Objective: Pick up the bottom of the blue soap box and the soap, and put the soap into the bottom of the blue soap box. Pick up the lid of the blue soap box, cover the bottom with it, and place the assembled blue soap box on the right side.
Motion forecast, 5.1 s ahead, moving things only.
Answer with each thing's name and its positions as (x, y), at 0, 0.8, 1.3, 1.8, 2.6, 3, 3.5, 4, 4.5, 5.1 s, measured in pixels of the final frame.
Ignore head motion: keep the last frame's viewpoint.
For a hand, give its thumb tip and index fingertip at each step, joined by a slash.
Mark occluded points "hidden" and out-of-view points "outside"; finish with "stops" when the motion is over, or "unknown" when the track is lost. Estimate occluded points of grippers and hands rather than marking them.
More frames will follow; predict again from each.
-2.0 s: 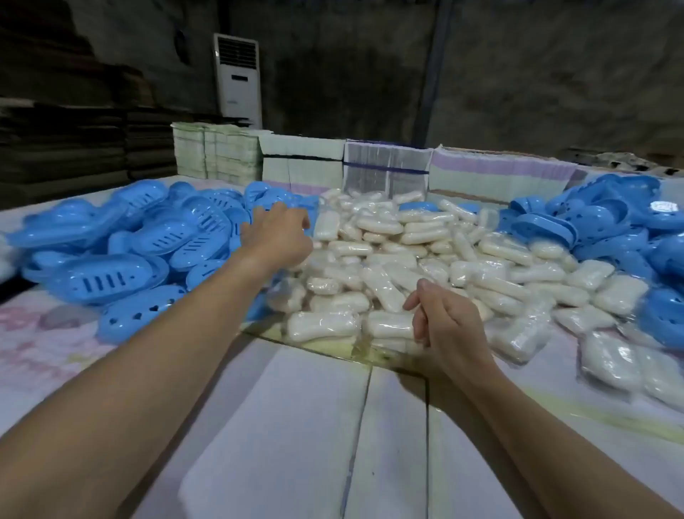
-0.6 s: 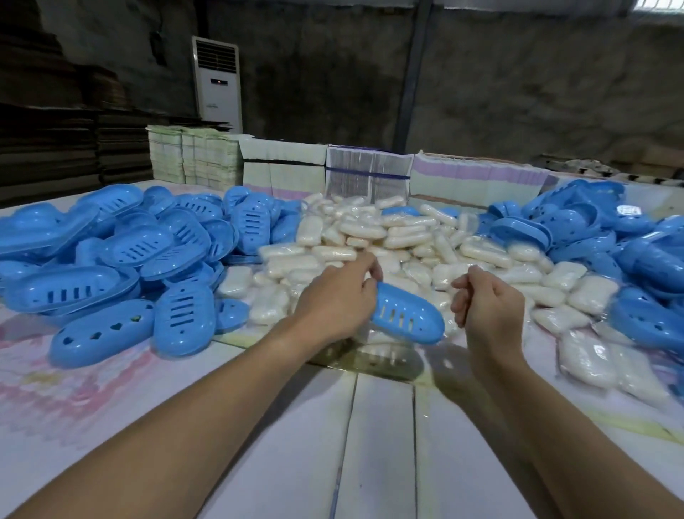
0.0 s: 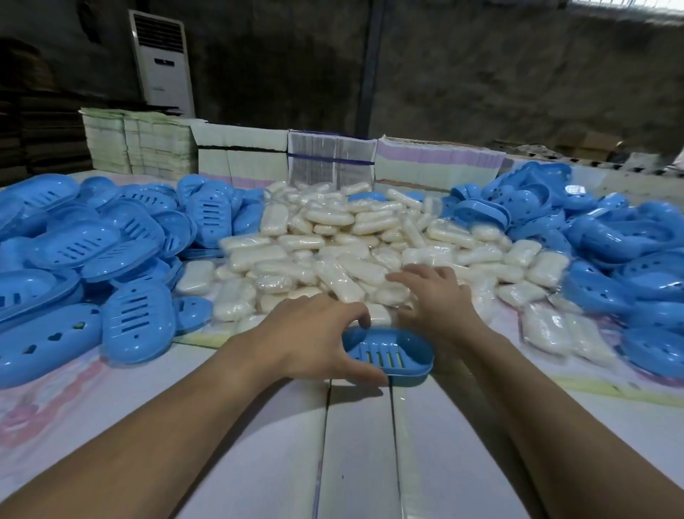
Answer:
wrapped white soap bar: (393, 294) (402, 328) (389, 338) (390, 336) (396, 336) (399, 337) (400, 336) hidden hidden hidden
blue soap box lid with heart holes: (594, 289) (594, 289) (594, 289) (594, 289) (594, 289) (604, 281) (432, 281) (411, 334) (396, 337) (389, 343)
left hand: (389, 379)/(369, 324) (397, 373)/(364, 335) (398, 370)/(371, 325) (397, 368)/(367, 328) (394, 366)/(371, 326) (398, 365)/(379, 323) (398, 365)/(366, 329) (395, 367)/(368, 323) (386, 374)/(377, 312) (382, 371)/(377, 310)
right hand: (393, 303)/(386, 270) (383, 306)/(380, 286) (396, 356)/(377, 327) (409, 346)/(398, 315) (491, 258)/(496, 241) (569, 299)/(560, 277) (443, 263)/(438, 242) (412, 325)/(398, 299) (388, 352)/(371, 304) (379, 351)/(367, 306)

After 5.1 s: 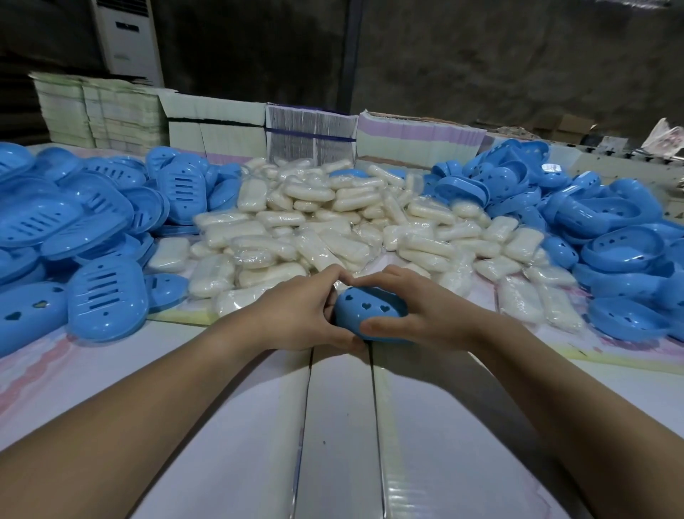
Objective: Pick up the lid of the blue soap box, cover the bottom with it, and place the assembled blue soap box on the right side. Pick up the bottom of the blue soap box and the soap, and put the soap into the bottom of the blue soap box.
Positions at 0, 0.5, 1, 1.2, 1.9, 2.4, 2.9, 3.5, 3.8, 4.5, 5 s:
blue soap box lid with heart holes: (369, 311) (371, 312) (483, 278) (608, 321) outside outside hidden hidden hidden hidden hidden
blue slotted soap box bottom: (107, 297) (107, 297) (107, 297) (107, 297) (107, 297) (107, 297) (107, 297) (107, 297) (107, 297) (98, 310) (92, 317)
left hand: (363, 342)/(358, 284) (356, 341)/(358, 291) (356, 339)/(362, 288) (361, 341)/(364, 299) unknown
right hand: (360, 323)/(348, 280) (357, 335)/(351, 278) (449, 293)/(465, 253) (558, 327)/(593, 300) outside (518, 272)/(513, 277) (353, 270)/(361, 296) (332, 278)/(334, 299) (332, 280)/(331, 299) stops

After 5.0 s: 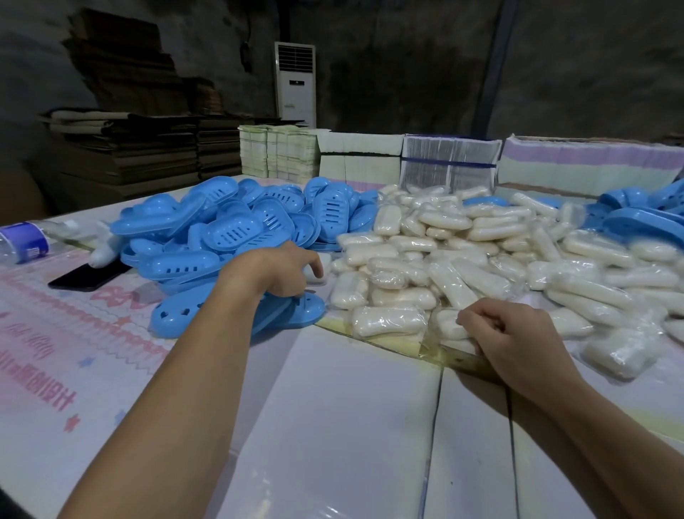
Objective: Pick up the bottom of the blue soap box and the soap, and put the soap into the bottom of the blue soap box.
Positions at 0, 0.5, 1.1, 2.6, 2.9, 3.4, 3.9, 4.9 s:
blue slotted soap box bottom: (299, 309) (299, 309) (315, 270) (507, 364) stops
wrapped white soap bar: hidden hidden hidden (534, 324) (549, 307) (506, 358) (505, 360) (501, 356)
left hand: (299, 290)/(318, 275) (319, 287)/(300, 279) (342, 290)/(320, 260) (497, 392)/(507, 356) (488, 394)/(490, 327) (494, 397)/(498, 322) (488, 392)/(488, 337) (482, 385)/(496, 340)
right hand: (465, 317)/(464, 337) (462, 318)/(460, 337) (461, 314)/(463, 337) (549, 340)/(522, 313) (533, 330)/(533, 285) (544, 365)/(525, 336) (554, 372)/(529, 342) (532, 368)/(528, 350)

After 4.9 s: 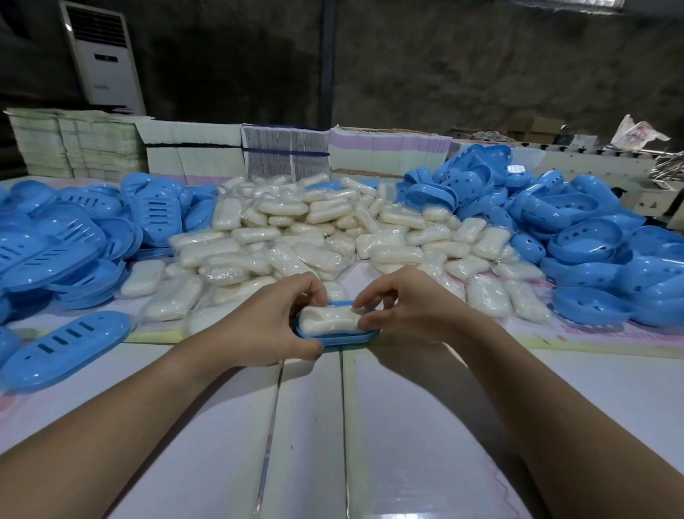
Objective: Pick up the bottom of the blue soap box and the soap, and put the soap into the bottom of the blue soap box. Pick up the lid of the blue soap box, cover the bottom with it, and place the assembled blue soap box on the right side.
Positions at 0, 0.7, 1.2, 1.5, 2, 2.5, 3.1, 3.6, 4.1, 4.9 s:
blue slotted soap box bottom: (337, 330) (348, 330) (351, 330) (352, 329) (354, 333) (345, 335) (348, 342) hidden hidden hidden
wrapped white soap bar: (333, 320) (348, 322) (352, 321) (353, 320) (351, 323) (332, 328) hidden hidden hidden hidden
blue soap box lid with heart holes: (591, 306) (591, 306) (510, 262) (447, 229) (362, 300) (349, 312) (346, 320) (348, 322) (348, 325) (345, 334)
left hand: (318, 350)/(323, 308) (324, 351)/(336, 312) (336, 350)/(343, 311) (335, 353)/(338, 308) (338, 353)/(334, 277) (339, 349)/(337, 281) (334, 348)/(342, 295) (342, 349)/(350, 295) (340, 342)/(345, 302) (343, 366)/(351, 311)
right hand: (357, 323)/(352, 310) (477, 250)/(473, 236) (545, 295)/(532, 274) (427, 248)/(414, 220) (368, 284)/(368, 271) (348, 330)/(333, 288) (352, 346)/(332, 295) (356, 343)/(342, 289) (348, 348)/(337, 293) (346, 358)/(344, 308)

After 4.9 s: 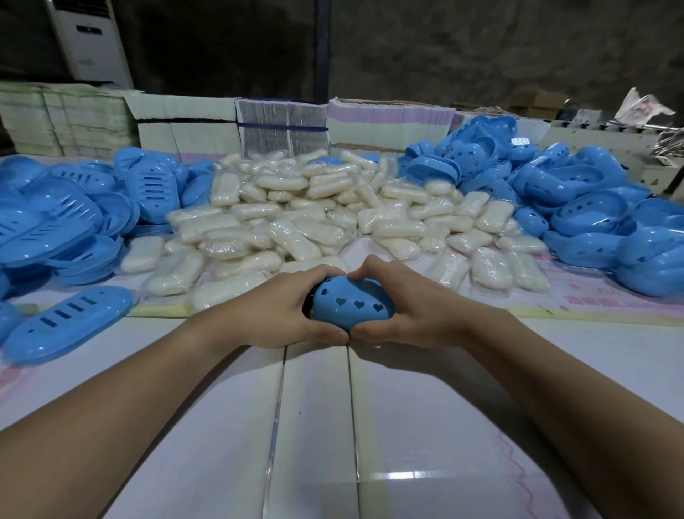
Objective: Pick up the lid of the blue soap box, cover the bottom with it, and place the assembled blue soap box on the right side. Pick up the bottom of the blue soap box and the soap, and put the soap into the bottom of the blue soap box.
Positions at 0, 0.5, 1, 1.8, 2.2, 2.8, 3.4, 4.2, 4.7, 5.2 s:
blue soap box lid with heart holes: (352, 303) (370, 294) (540, 278) outside outside hidden hidden hidden hidden hidden
blue slotted soap box bottom: hidden hidden hidden hidden hidden hidden hidden (148, 228) (139, 224) (133, 207)
left hand: (349, 337)/(355, 283) (352, 337)/(354, 258) (343, 323)/(355, 281) unknown
right hand: (351, 329)/(348, 280) (366, 328)/(357, 260) (508, 288)/(548, 268) outside (673, 292)/(669, 279) (333, 267)/(319, 266) (311, 295)/(295, 282) (320, 289)/(307, 285) stops

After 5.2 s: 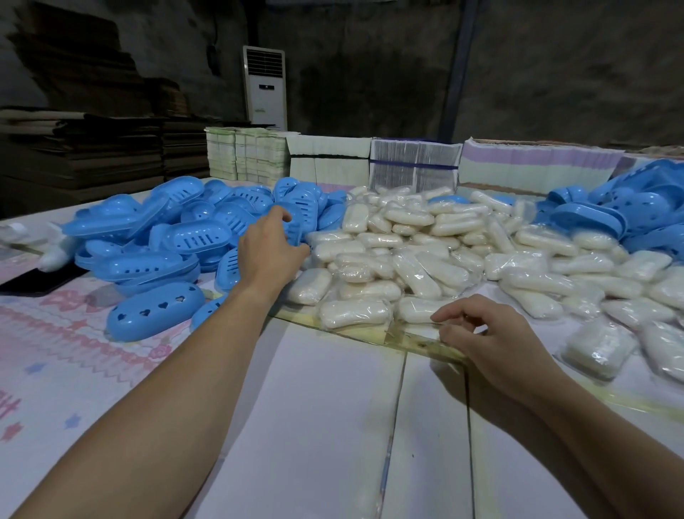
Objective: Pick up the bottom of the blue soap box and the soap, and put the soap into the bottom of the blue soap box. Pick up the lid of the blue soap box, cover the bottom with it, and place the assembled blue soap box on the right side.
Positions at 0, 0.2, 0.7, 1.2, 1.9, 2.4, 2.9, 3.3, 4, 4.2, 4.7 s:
blue slotted soap box bottom: (289, 227) (341, 219) (482, 369) (474, 355) (479, 356) (474, 360) (483, 356) (492, 351) (493, 349) (491, 350) (488, 352)
wrapped white soap bar: (597, 348) (597, 348) (568, 338) (540, 328) (477, 346) (473, 348) (486, 347) (495, 341) (496, 339) (494, 340) (489, 341)
blue soap box lid with heart holes: (587, 218) (587, 218) (587, 218) (587, 218) (587, 218) (587, 218) (587, 218) (583, 217) (566, 184) (547, 172) (509, 259)
left hand: (302, 247)/(288, 221) (350, 247)/(348, 233) (482, 395)/(491, 377) (479, 379)/(474, 301) (485, 376)/(460, 332) (461, 366)/(458, 334) (478, 361)/(470, 339) (485, 360)/(480, 325) (484, 361)/(477, 332) (484, 363)/(474, 333) (474, 362)/(462, 299)
right hand: (444, 328)/(431, 323) (456, 319)/(442, 312) (551, 319)/(574, 300) (526, 351)/(540, 296) (498, 334)/(486, 317) (513, 363)/(499, 341) (512, 322)/(507, 314) (577, 240)/(572, 225) (581, 216)/(596, 181) (535, 202)/(565, 173) (533, 253)/(490, 272)

